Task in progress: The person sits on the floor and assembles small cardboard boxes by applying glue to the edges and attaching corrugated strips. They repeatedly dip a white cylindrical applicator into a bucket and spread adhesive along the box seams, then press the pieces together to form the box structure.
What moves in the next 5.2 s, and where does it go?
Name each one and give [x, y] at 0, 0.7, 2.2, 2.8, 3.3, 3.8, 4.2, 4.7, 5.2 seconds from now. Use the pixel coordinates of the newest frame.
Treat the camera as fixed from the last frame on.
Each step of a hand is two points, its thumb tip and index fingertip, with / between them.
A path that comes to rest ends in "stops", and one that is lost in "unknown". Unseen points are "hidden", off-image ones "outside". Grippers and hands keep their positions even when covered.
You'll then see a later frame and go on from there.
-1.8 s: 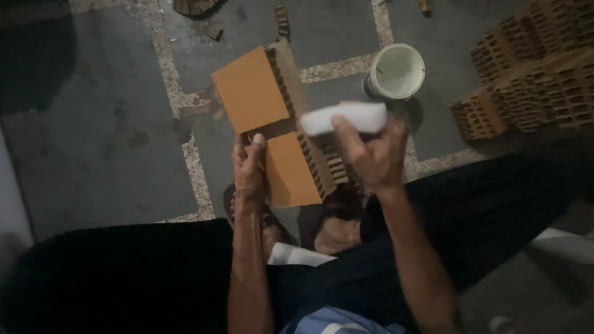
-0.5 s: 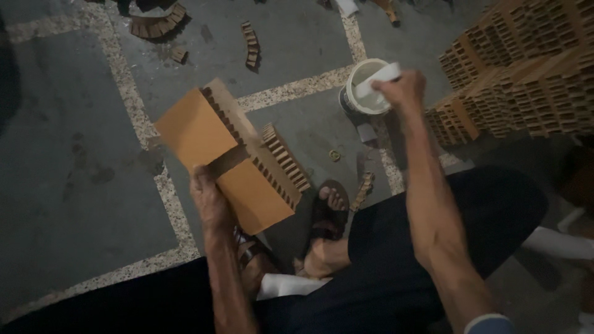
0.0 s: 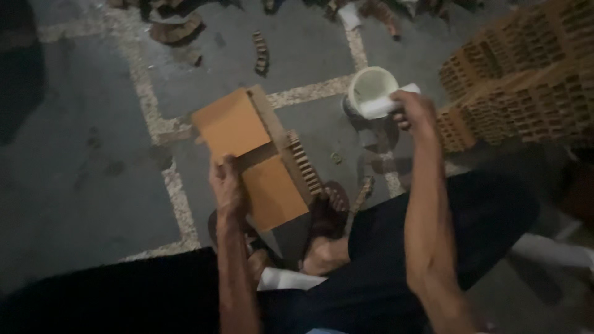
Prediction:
brown honeycomb cardboard piece: [254, 156] [276, 165] [291, 174] [292, 176] [290, 181] [287, 181] [290, 179] [293, 183] [297, 185]
white foam glue applicator: [388, 102] [329, 132] [351, 135] [343, 160] [343, 163] [345, 167] [332, 129] [341, 123] [344, 162]
left hand: [230, 154]/[231, 144] [260, 158]/[254, 140] [268, 164]/[268, 147] [273, 167]/[270, 148] [272, 170]/[270, 151] [269, 169]/[268, 152] [266, 168]/[271, 155] [272, 169]/[277, 152] [279, 172]/[282, 155]
right hand: [394, 93]/[393, 98] [319, 136]/[332, 129] [345, 139]/[358, 120] [337, 168]/[356, 150] [337, 164]/[361, 143] [337, 168]/[354, 133] [336, 134]/[330, 111] [348, 133]/[341, 104] [337, 179]/[342, 151]

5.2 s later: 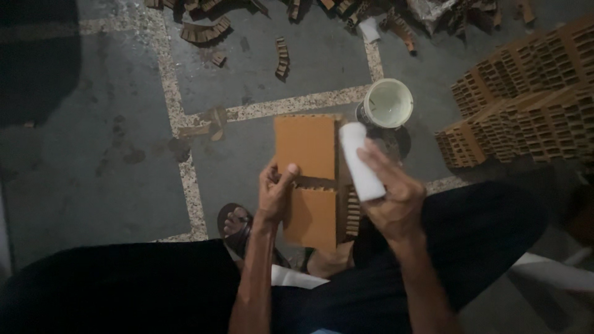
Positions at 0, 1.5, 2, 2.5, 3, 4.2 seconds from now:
brown honeycomb cardboard piece: [311, 182] [300, 175] [297, 176] [298, 177] [297, 176] [285, 166]
white foam glue applicator: [361, 161] [373, 178] [368, 178] [368, 179] [363, 189] [417, 94]
left hand: [295, 168]/[298, 153] [279, 164]/[286, 153] [273, 163]/[283, 152] [273, 166]/[283, 157] [277, 165]/[284, 153] [250, 157]/[273, 148]
right hand: [352, 178]/[360, 150] [364, 185]/[367, 170] [361, 186]/[362, 171] [361, 184]/[363, 169] [351, 195]/[351, 184] [408, 99]/[419, 92]

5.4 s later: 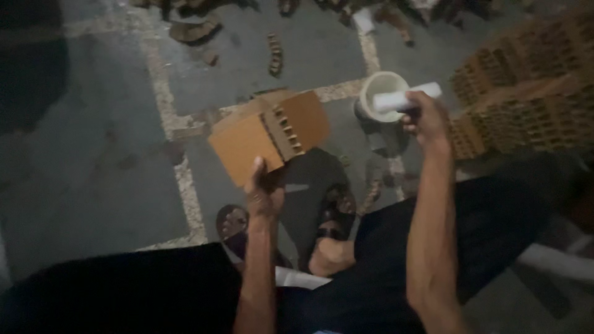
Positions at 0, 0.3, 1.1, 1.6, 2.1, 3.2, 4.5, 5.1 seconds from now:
brown honeycomb cardboard piece: [269, 135] [279, 131] [275, 140] [271, 138] [270, 132] [259, 124] [270, 133] [258, 137]
white foam glue applicator: [407, 97] [338, 144] [328, 164] [322, 166] [322, 158] [397, 85] [292, 160] [273, 136]
left hand: [258, 162]/[261, 145] [263, 160]/[267, 146] [267, 163]/[277, 151] [258, 162]/[270, 146] [254, 158]/[267, 142] [243, 157]/[239, 156] [264, 167]/[249, 174] [259, 170]/[246, 174]
right hand: [408, 91]/[403, 96] [332, 152]/[336, 142] [323, 172]/[330, 161] [315, 174]/[321, 160] [313, 168]/[318, 152] [390, 88]/[404, 87] [288, 164]/[291, 156] [269, 140]/[276, 133]

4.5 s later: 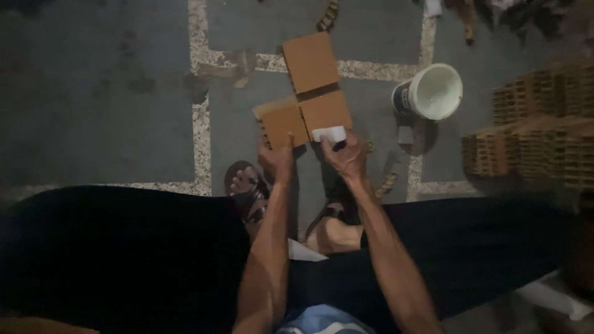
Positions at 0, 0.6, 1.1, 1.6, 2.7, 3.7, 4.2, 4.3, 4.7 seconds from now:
brown honeycomb cardboard piece: [308, 97] [298, 99] [308, 101] [309, 113] [310, 114] [295, 95] [289, 90] [292, 89] [286, 89]
white foam glue applicator: [329, 135] [310, 102] [324, 135] [318, 103] [308, 84] [454, 89] [477, 83] [461, 96] [370, 100]
left hand: [291, 132]/[272, 135] [287, 134]/[271, 135] [288, 136]/[273, 135] [290, 145]/[272, 141] [292, 143]/[277, 141] [304, 134]/[288, 116] [284, 142]/[284, 127] [286, 141]/[286, 123] [286, 140]/[281, 125]
right hand: [324, 138]/[329, 130] [304, 105]/[314, 99] [318, 140]/[326, 137] [310, 104]/[317, 98] [304, 91]/[310, 82] [452, 94]/[463, 94] [473, 82]/[484, 86] [460, 97]/[469, 102] [365, 103]/[373, 104]

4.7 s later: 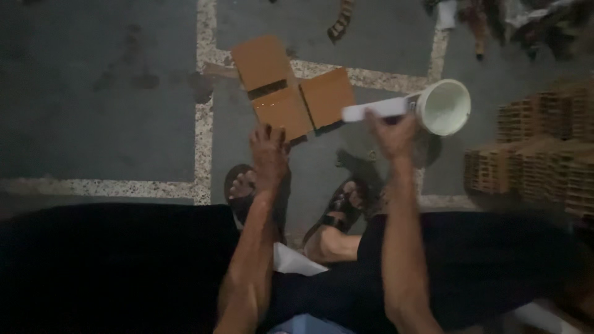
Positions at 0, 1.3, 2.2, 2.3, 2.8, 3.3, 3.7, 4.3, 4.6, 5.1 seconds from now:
brown honeycomb cardboard piece: [290, 90] [289, 91] [290, 86] [291, 89] [294, 93] [301, 98] [301, 98] [297, 100] [303, 96] [286, 95]
white foam glue applicator: [375, 109] [315, 117] [323, 115] [328, 124] [453, 136] [440, 139] [433, 135] [413, 131] [401, 129] [401, 129]
left hand: [286, 143]/[282, 128] [283, 145]/[280, 130] [280, 145]/[279, 129] [283, 143]/[280, 129] [246, 55]/[233, 29] [251, 77]/[242, 64] [251, 76]/[242, 52] [248, 79]/[233, 55] [252, 80]/[242, 53] [255, 87]/[247, 61]
right hand: [369, 112]/[377, 114] [317, 127]/[325, 116] [318, 122]/[331, 111] [324, 130]/[333, 126] [434, 141]/[419, 138] [406, 152]/[408, 139] [396, 147]/[400, 135] [385, 133]/[385, 126] [343, 112]/[361, 101] [304, 117]/[313, 103]

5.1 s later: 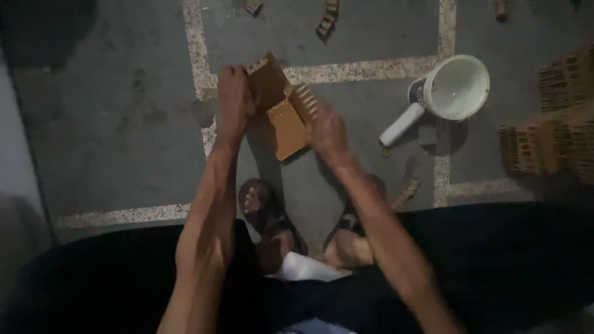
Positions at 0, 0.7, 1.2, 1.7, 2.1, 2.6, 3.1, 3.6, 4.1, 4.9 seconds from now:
brown honeycomb cardboard piece: [281, 104] [284, 117] [289, 118] [293, 122] [294, 128] [295, 132] [286, 137] [298, 138] [302, 134] [304, 135]
white foam glue applicator: [402, 124] [402, 124] [402, 124] [402, 124] [402, 124] [402, 124] [402, 124] [395, 117] [401, 120] [412, 111]
left hand: [256, 100]/[244, 77] [263, 106]/[265, 94] [278, 115]/[286, 92] [297, 108]/[290, 84] [299, 111]/[286, 87] [296, 114]/[289, 96] [296, 121]/[286, 103] [305, 117]/[297, 99] stops
right hand: [306, 121]/[313, 105] [307, 122]/[315, 110] [301, 130]/[315, 108] [304, 123]/[314, 101] [380, 141]/[387, 138] [401, 145]/[404, 146] [405, 127]/[397, 132] [379, 118]/[390, 121] [374, 115]/[379, 119] [392, 108]/[399, 119]

